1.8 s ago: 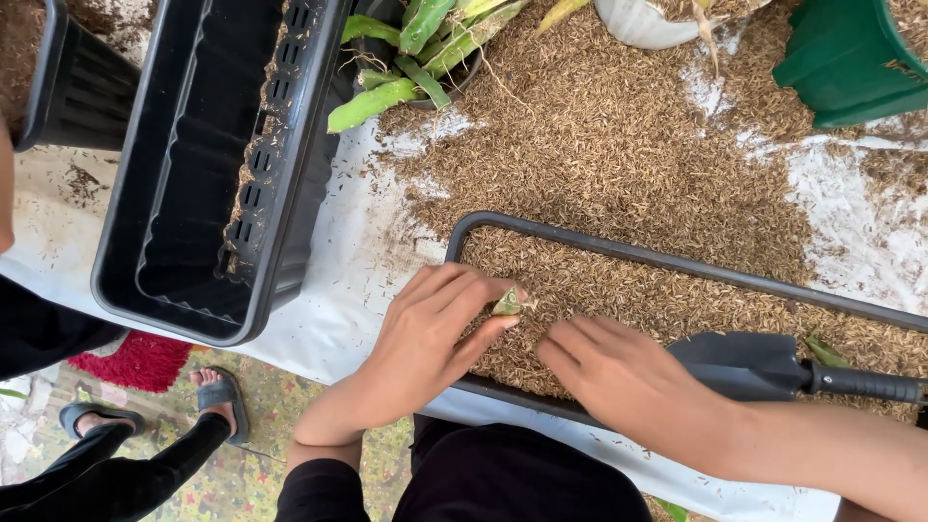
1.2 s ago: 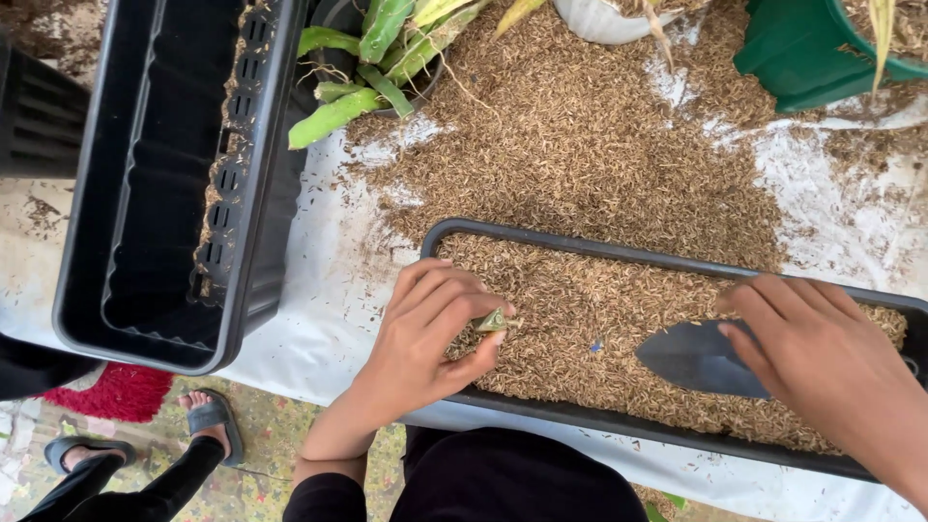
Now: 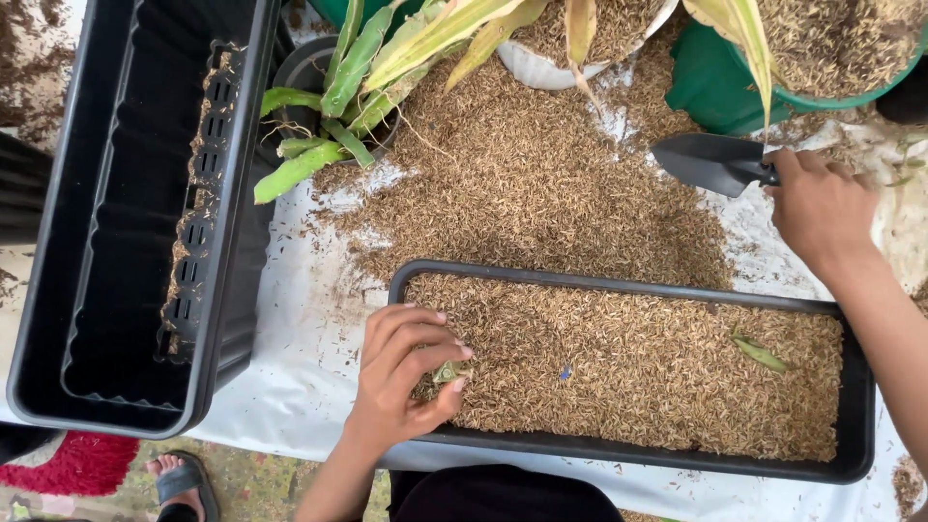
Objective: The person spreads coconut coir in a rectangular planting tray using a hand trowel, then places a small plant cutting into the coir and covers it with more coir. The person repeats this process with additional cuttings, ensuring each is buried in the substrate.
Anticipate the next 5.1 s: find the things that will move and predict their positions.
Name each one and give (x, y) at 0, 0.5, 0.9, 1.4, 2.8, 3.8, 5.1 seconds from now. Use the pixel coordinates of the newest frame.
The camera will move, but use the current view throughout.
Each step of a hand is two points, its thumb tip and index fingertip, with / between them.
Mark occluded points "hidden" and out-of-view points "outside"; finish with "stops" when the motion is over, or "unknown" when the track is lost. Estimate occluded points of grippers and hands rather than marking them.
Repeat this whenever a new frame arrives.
black hand trowel: (744, 167) (645, 204) (656, 211) (684, 203) (496, 289) (589, 185) (672, 296)
right hand: (769, 193)/(781, 165) (668, 234)/(650, 227) (665, 242)/(656, 241) (691, 233)/(699, 235) (551, 300)/(528, 262) (596, 205)/(593, 199) (692, 300)/(686, 258)

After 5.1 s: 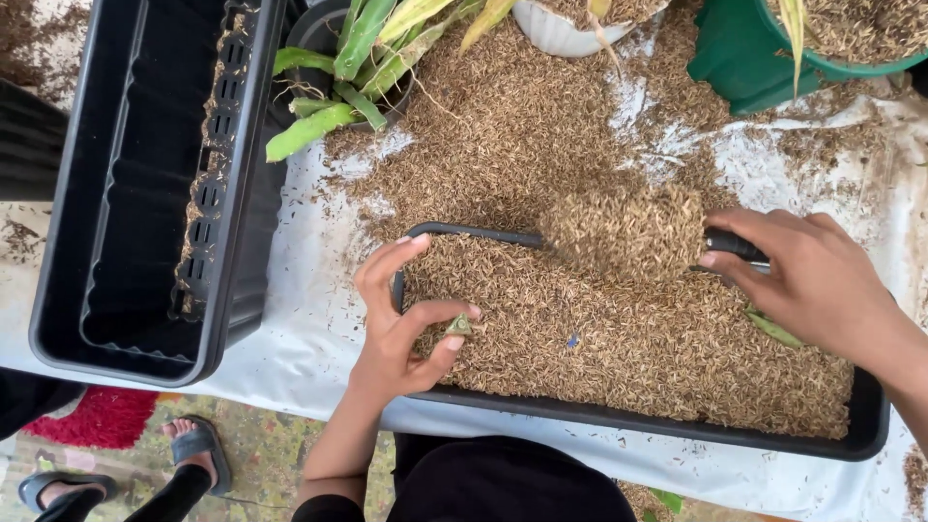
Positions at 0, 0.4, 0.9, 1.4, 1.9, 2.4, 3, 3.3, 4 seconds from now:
black hand trowel: (693, 239) (614, 322) (540, 368) (544, 371) (521, 379) (516, 377) (563, 360) (618, 307) (513, 213)
small green plant cutting: (460, 326) (463, 304) (475, 280) (475, 277) (475, 280) (475, 282) (473, 290) stops
left hand: (458, 331)/(467, 312) (461, 315)/(465, 290) (472, 299)/(469, 283) (471, 298)/(467, 282) (473, 300)/(469, 286) (474, 302)/(470, 286) (395, 319)/(440, 258) (407, 314)/(421, 268) (457, 315)/(466, 284)
right hand: (709, 267)/(705, 224) (631, 350)/(621, 309) (552, 378)/(553, 365) (587, 406)/(574, 353) (548, 414)/(539, 352) (552, 405)/(541, 353) (611, 377)/(590, 336) (672, 326)/(645, 286) (560, 205)/(536, 185)

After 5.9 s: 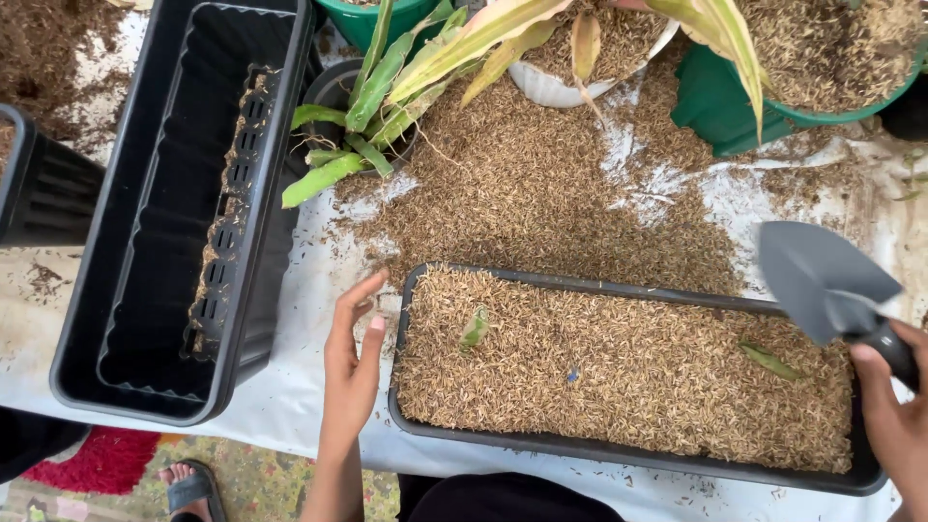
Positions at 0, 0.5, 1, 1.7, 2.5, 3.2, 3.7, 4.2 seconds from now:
black hand trowel: hidden (920, 398) (876, 290) (661, 209) (651, 287) (559, 389) (525, 384) (514, 391)
black rectangular tray filled with coir: (635, 374) (639, 357) (632, 337) (628, 344) stops
left hand: (379, 316)/(386, 279) (398, 319)/(409, 294) (390, 295)/(398, 258) (375, 292)/(401, 237) (361, 295)/(394, 239) (362, 301)/(391, 242) (359, 304)/(390, 246) (346, 323)/(385, 247)

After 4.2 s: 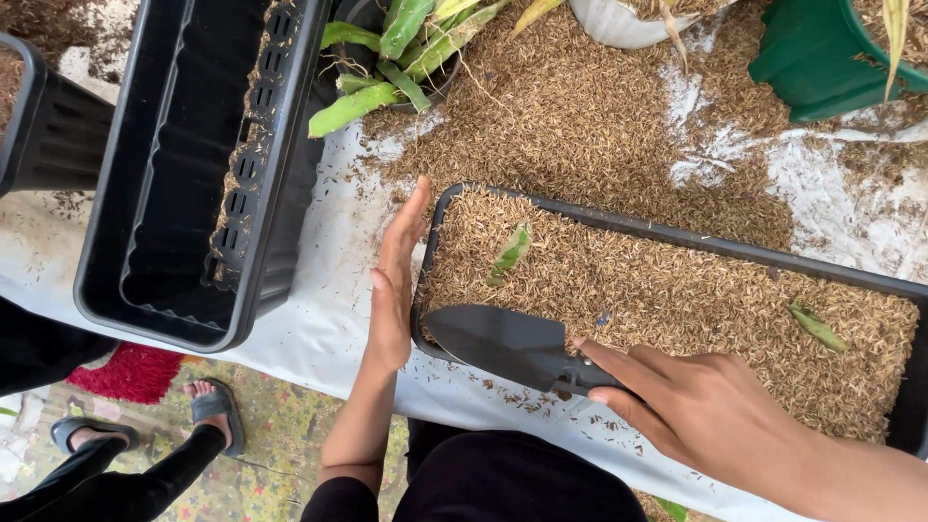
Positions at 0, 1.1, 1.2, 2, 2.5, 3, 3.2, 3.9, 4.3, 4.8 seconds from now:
black hand trowel: (544, 358) (540, 353) (537, 353) (604, 369) (618, 367) (604, 347) (633, 341) (653, 304) (544, 347) (720, 253)
left hand: (377, 272)/(422, 192) (372, 303)/(414, 197) (373, 303)/(413, 197) (374, 305)/(417, 198) (376, 307)/(415, 196) (377, 305)/(415, 196) (378, 304)/(415, 197) (381, 300)/(416, 196) stops
right hand: (603, 402)/(583, 342) (589, 387)/(578, 342) (586, 386)/(574, 341) (661, 414)/(648, 355) (684, 407)/(662, 356) (677, 381)/(647, 325) (706, 375)/(673, 319) (722, 346)/(692, 286) (601, 390)/(586, 341) (785, 309)/(775, 249)

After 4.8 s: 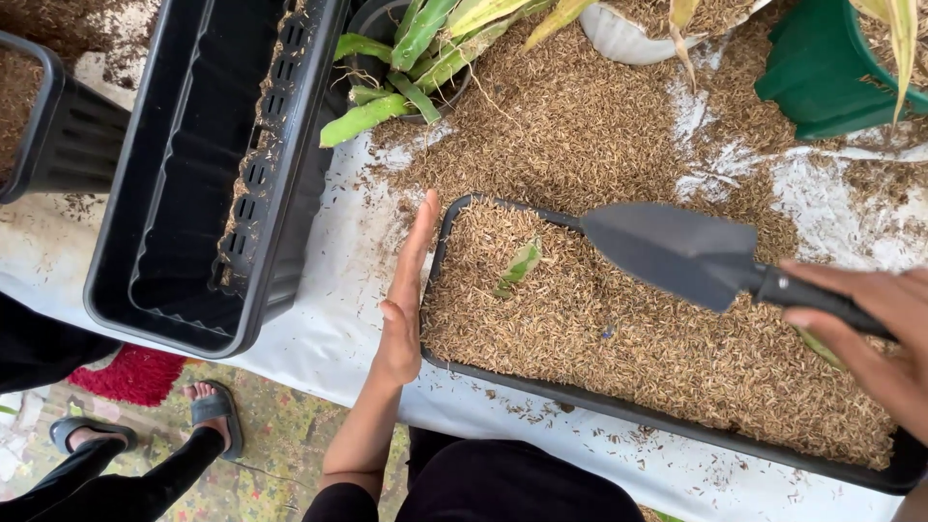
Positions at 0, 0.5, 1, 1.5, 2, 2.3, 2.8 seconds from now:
black hand trowel: (725, 268) (548, 165) (511, 202) (536, 180) (553, 163) (515, 202) (500, 216)
left hand: (387, 307)/(423, 206) (379, 313)/(387, 207) (371, 309)/(380, 204) (375, 304)/(382, 204) stops
right hand: (790, 326)/(780, 266) (614, 161)/(587, 128) (559, 165)/(521, 150) (591, 155)/(561, 131) (607, 154)/(580, 127) (567, 180)/(537, 159) (540, 183)/(509, 167)

